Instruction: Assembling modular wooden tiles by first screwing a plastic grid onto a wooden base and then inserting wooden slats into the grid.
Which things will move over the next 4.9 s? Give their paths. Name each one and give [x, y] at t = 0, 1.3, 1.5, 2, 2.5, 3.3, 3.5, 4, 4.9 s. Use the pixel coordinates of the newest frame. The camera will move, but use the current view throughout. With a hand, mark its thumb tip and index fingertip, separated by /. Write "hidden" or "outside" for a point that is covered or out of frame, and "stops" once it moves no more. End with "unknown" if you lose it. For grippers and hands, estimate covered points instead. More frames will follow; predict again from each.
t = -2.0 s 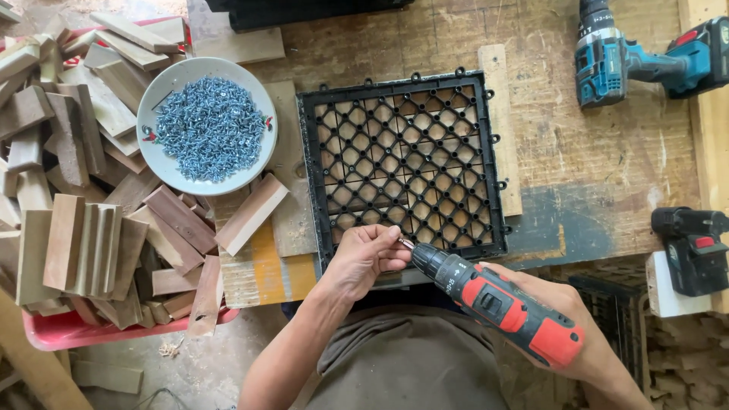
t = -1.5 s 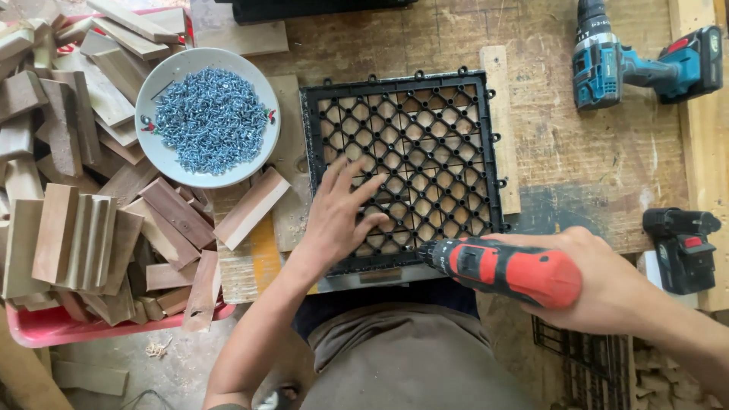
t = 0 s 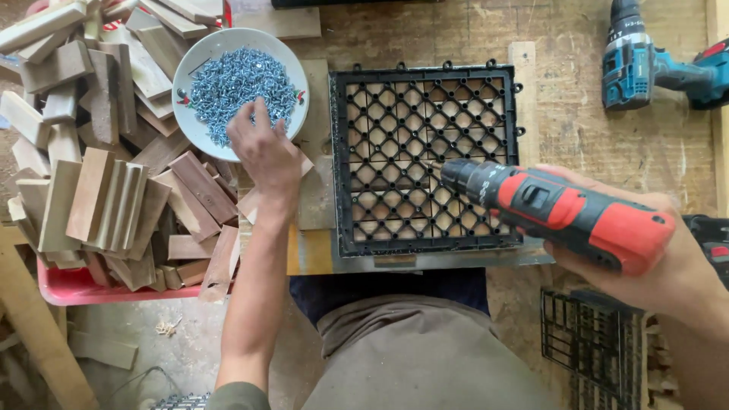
red and black cordless drill: [558, 213] [519, 234] [512, 235] [481, 253] [440, 245] [403, 268] [421, 273] [610, 247] [630, 253]
small metal screw: hidden [379, 183] [383, 188] [369, 222] hidden hidden hidden hidden hidden
left hand: [279, 120]/[261, 96] [360, 162]/[368, 180] [378, 172]/[379, 190] [369, 194]/[376, 199] [353, 215]/[358, 182] [357, 216]/[360, 180] [352, 215]/[355, 181] [243, 147]/[239, 137] [250, 136]/[246, 139]
right hand: [556, 247]/[547, 178] [502, 265]/[500, 249] [498, 269]/[496, 240] [482, 277]/[463, 225] [459, 266]/[414, 221] [419, 271]/[412, 256] [427, 291]/[418, 258] [579, 262]/[577, 252] [590, 266]/[592, 259]

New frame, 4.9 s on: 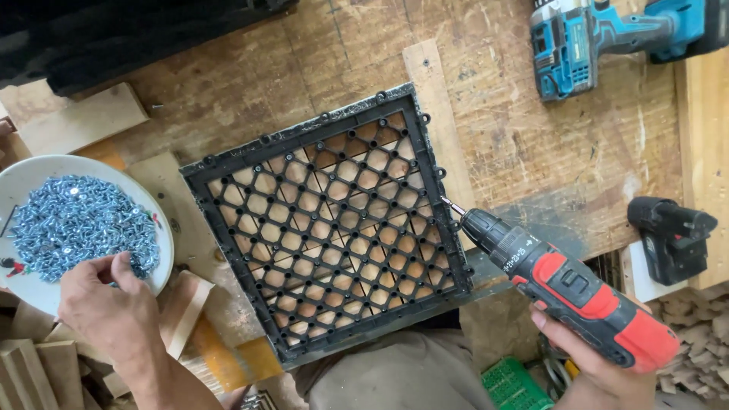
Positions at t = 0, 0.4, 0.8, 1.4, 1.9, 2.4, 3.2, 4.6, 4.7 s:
red and black cordless drill: [581, 296] [567, 320] [570, 347] [595, 354] [607, 343] [569, 236] [510, 247] [536, 310] [544, 304]
left hand: [121, 257]/[116, 265] [87, 277]/[94, 275] [101, 272]/[105, 273] [108, 268]/[115, 266] [119, 254]/[115, 253] [115, 263]/[113, 261] [111, 257]/[112, 258] [105, 263]/[113, 261] [104, 262]/[112, 260]
right hand: [540, 316]/[542, 305] [531, 341]/[535, 328] [530, 365]/[536, 340] [561, 377]/[571, 347] [570, 337]/[568, 283] [547, 270]/[550, 240] [484, 282]/[485, 265] [519, 344]/[517, 324] [521, 337]/[522, 315]

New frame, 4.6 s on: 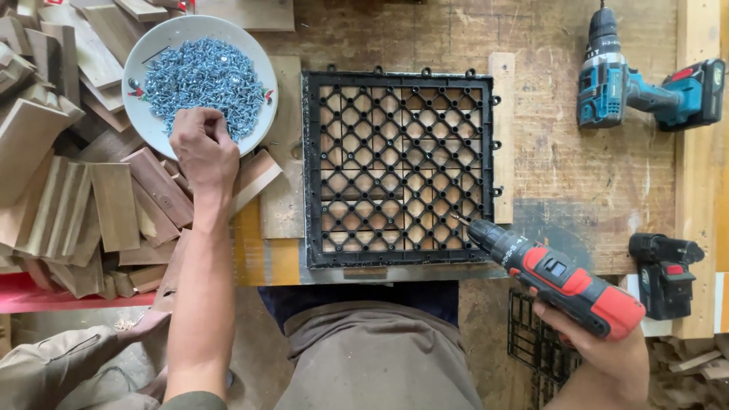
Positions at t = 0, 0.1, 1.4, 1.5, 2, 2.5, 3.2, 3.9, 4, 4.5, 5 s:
red and black cordless drill: [562, 280] [571, 273] [575, 188] [582, 180] [540, 166] [535, 161] [557, 159] stops
wooden slat tile with black plastic grid backing: [399, 169] [399, 169] [399, 169] [399, 169] [399, 169] [399, 169] [412, 157] [412, 157] [411, 159] [411, 165] [408, 164]
left hand: [214, 121]/[221, 122] [213, 120]/[221, 121] [228, 111]/[226, 110] [227, 111]/[225, 109] [232, 111]/[231, 114] [262, 113]/[243, 105] [333, 166]/[320, 131] [319, 162]/[311, 142] [320, 156]/[310, 144] [322, 153]/[314, 143] [282, 147]/[279, 111]
right hand: [541, 307]/[541, 291] [545, 298]/[548, 281] [549, 209]/[566, 213] [557, 199]/[575, 215] [547, 176]/[563, 141] [539, 188]/[559, 135] [467, 168]/[481, 132] [476, 154]/[510, 112] [475, 151]/[511, 113] [474, 144]/[505, 121] [562, 172]/[568, 127]

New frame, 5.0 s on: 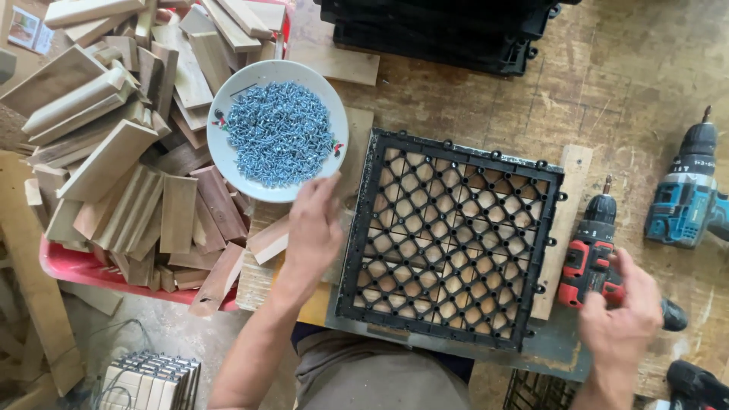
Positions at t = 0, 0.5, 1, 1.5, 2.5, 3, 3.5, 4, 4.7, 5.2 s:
red and black cordless drill: [595, 265] [620, 258] [508, 217] [448, 195] [457, 147] [421, 146] [442, 179] [604, 269] [614, 295] [614, 295]
small metal screw: hidden hidden [304, 136] [344, 146] hidden hidden hidden hidden hidden hidden
left hand: [333, 206]/[337, 171] [313, 143]/[310, 146] [309, 133]/[306, 128] [336, 138]/[337, 137] [379, 193]/[371, 176] [380, 194]/[375, 186] [379, 185]/[372, 174] [380, 171]/[374, 185] [374, 172]/[377, 207] [382, 169]/[364, 175]
right hand: [605, 293]/[622, 251] [617, 280]/[635, 248] [491, 257]/[508, 246] [446, 231]/[455, 224] [478, 189]/[485, 175] [435, 193]/[459, 157] [467, 204]/[481, 174] [611, 271]/[632, 237] [518, 235]/[542, 229] [523, 226]/[550, 226]

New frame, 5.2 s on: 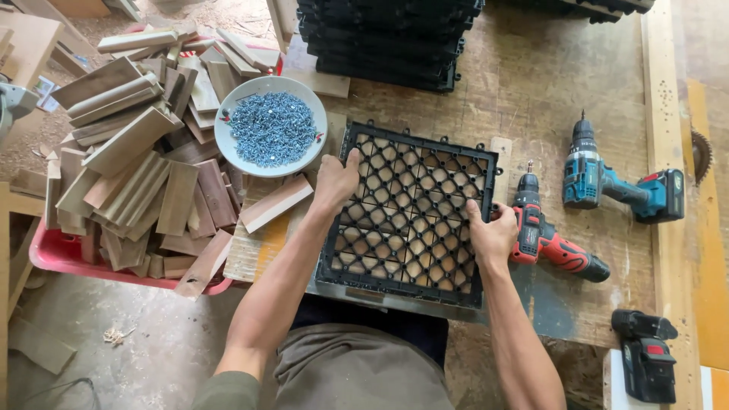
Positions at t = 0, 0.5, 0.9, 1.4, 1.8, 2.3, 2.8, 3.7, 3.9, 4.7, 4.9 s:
wooden slat tile with black plastic grid backing: [410, 211] [425, 191] [419, 175] [403, 196] [405, 194] [406, 193] [405, 193] [405, 193] [405, 193] [421, 202] [422, 208]
left hand: [352, 151]/[338, 165] [355, 120]/[362, 147] [333, 148]/[331, 127] [365, 207]/[351, 165] [396, 242]/[402, 204] [365, 210]/[373, 182] [376, 260]/[374, 210] [354, 255]/[344, 201] [377, 201]/[351, 154] [343, 183]/[324, 144] [341, 190]/[319, 149]
right hand: [469, 204]/[492, 206] [513, 165]/[503, 176] [508, 238]/[491, 194] [447, 246]/[467, 208] [392, 258]/[400, 217] [320, 305]/[333, 258] [419, 253]/[439, 217] [367, 269]/[372, 223] [410, 194]/[434, 160] [501, 207]/[537, 173] [510, 210]/[538, 180]

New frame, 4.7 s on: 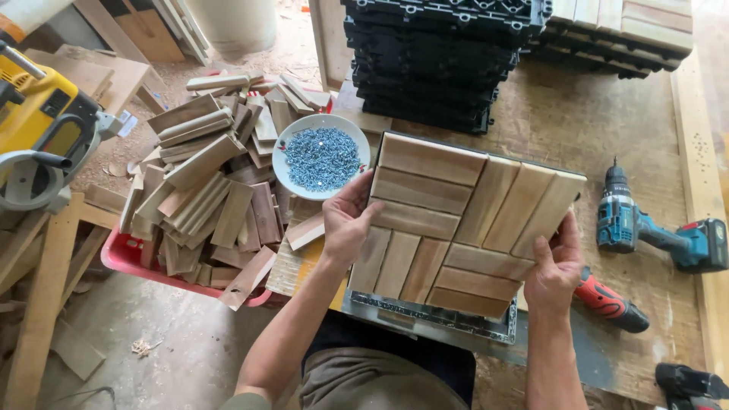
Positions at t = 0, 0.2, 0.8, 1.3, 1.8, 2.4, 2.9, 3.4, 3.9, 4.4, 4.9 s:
wooden slat tile with black plastic grid backing: [458, 225] [459, 231] [454, 233] [450, 221] [444, 220] [470, 231] [551, 179] [605, 131] [615, 93] [657, 40] outside
left hand: [387, 204]/[373, 168] [386, 208]/[369, 172] [369, 171]/[379, 171] [381, 201]/[384, 187] [380, 198]/[384, 185] [408, 206]/[393, 200] [491, 178]/[471, 152] [569, 152]/[531, 113] [546, 138]/[527, 89] [597, 90]/[575, 27] outside
right hand: [534, 236]/[570, 207] [544, 240]/[571, 213] [536, 237]/[562, 213] [527, 222]/[547, 197] [502, 261]/[520, 235] [563, 316]/[559, 263] [625, 230]/[619, 221] [664, 180]/[666, 171] [654, 158]/[657, 147] [676, 131]/[674, 124] outside/[704, 1]

